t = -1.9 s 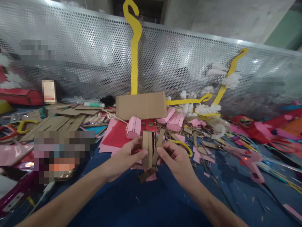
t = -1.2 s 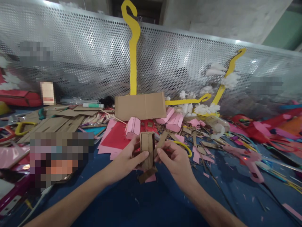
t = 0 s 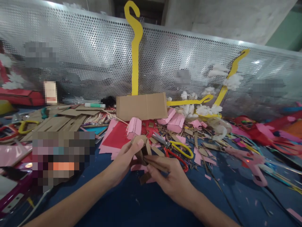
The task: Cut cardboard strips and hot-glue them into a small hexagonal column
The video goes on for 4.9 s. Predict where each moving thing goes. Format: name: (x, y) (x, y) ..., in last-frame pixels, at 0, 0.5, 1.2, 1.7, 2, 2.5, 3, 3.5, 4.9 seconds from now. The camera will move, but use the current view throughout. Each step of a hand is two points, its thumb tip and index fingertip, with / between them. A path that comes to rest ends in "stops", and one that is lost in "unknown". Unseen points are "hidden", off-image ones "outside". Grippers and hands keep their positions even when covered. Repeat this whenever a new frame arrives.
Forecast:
small hexagonal cardboard column: (143, 151) (142, 151) (141, 152) (144, 151) (145, 150) (146, 157) (148, 155) (148, 154) (150, 155)
narrow cardboard strip: (157, 164) (155, 161) (148, 148) (148, 147) (149, 147) (150, 159) (154, 155) stops
right hand: (148, 165)/(138, 158) (148, 165)/(137, 162) (155, 156)/(152, 157) (155, 153)/(156, 158) (155, 152)/(156, 158) (153, 159)/(156, 167) (155, 152)/(159, 162) (155, 152)/(159, 162) (152, 157)/(158, 146)

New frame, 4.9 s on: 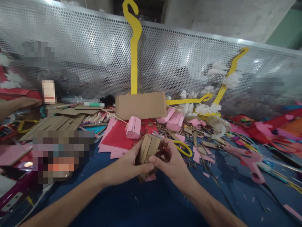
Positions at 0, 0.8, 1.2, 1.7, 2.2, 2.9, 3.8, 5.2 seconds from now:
narrow cardboard strip: (153, 151) (155, 158) (155, 158) (155, 158) (154, 158) hidden hidden hidden
left hand: (154, 164)/(152, 139) (155, 158)/(154, 142) (154, 156)/(156, 138) (154, 155)/(156, 138) (154, 153)/(158, 140) (151, 149)/(155, 140) (151, 150)/(154, 142) (150, 151)/(154, 143)
right hand: (151, 156)/(157, 144) (158, 145)/(157, 135) (160, 145)/(158, 137) (160, 145)/(158, 137) (159, 148)/(158, 138) (157, 154)/(154, 148) (155, 157)/(149, 152) (153, 158)/(149, 149)

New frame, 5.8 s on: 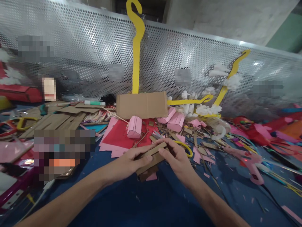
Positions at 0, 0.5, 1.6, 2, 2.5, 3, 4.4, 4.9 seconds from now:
small hexagonal cardboard column: (151, 159) (152, 160) (153, 152) (156, 148) (155, 150) (154, 150) (144, 155) (145, 159)
left hand: (156, 158)/(161, 141) (156, 159)/(159, 146) (156, 156)/(158, 142) (152, 148)/(150, 139) (150, 150)/(152, 143) (150, 149)/(152, 144) (149, 143)/(147, 137) (153, 149)/(148, 139)
right hand: (159, 149)/(157, 145) (161, 150)/(158, 147) (166, 145)/(163, 142) (166, 146)/(162, 139) (159, 152)/(156, 145) (159, 153)/(156, 145) (144, 182)/(156, 136) (145, 185)/(154, 137)

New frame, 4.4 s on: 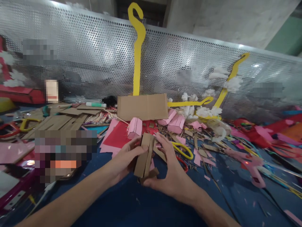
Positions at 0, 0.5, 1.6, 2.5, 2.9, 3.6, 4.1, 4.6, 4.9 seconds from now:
small hexagonal cardboard column: (144, 157) (146, 160) (145, 159) (148, 163) (148, 161) (147, 161) (143, 168) (146, 163) (150, 158)
left hand: (149, 145)/(148, 139) (153, 150)/(149, 141) (151, 145)/(150, 141) (155, 171)/(158, 147) (156, 161)/(155, 144) (153, 159)/(155, 146) (152, 148)/(159, 152) (157, 161)/(157, 144) (157, 167)/(156, 141)
right hand: (144, 184)/(156, 137) (146, 187)/(154, 139) (152, 166)/(158, 138) (164, 147)/(162, 152) (162, 148)/(160, 152) (160, 149)/(159, 156) (159, 150)/(159, 156) (160, 156)/(159, 153) (158, 163)/(161, 148)

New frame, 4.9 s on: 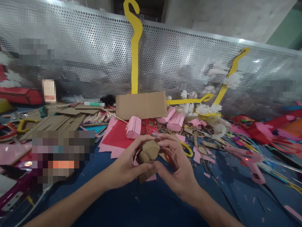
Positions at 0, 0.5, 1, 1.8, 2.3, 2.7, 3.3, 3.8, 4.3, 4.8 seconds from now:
small hexagonal cardboard column: (148, 156) (144, 152) (143, 153) (148, 154) (148, 155) (148, 154) (149, 157) (146, 155) (146, 154) (152, 141)
left hand: (155, 166)/(154, 140) (145, 139)/(143, 132) (145, 137)/(145, 139) (154, 164)/(152, 142) (151, 165)/(151, 144) (152, 166)/(152, 142) (152, 167)/(153, 143) (155, 161)/(154, 142) (153, 159)/(155, 141) (150, 149)/(148, 135)
right hand: (157, 161)/(159, 147) (154, 160)/(156, 138) (152, 163)/(151, 142) (155, 164)/(154, 163) (157, 164)/(154, 168) (155, 164)/(156, 155) (155, 166)/(158, 152) (159, 156)/(161, 156) (159, 150)/(161, 155) (169, 139)/(169, 143)

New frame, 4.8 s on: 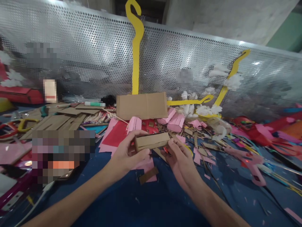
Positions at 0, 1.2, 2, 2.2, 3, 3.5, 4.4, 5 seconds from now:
small hexagonal cardboard column: (152, 142) (159, 151) (160, 157) (159, 157) (151, 160) (151, 161) (157, 160) (157, 155)
narrow cardboard strip: hidden hidden hidden hidden hidden hidden (158, 159) (144, 150)
left hand: (150, 150)/(148, 136) (151, 161)/(154, 155) (151, 166)/(154, 168) (151, 165)/(153, 168) (152, 156)/(153, 138) (150, 154)/(151, 140) (146, 145)/(145, 144) (139, 132)/(134, 135)
right hand: (170, 140)/(169, 144) (152, 162)/(155, 138) (154, 170)/(153, 144) (153, 170)/(152, 143) (156, 156)/(151, 141) (155, 158)/(150, 140) (158, 147)/(153, 140) (160, 143)/(156, 137)

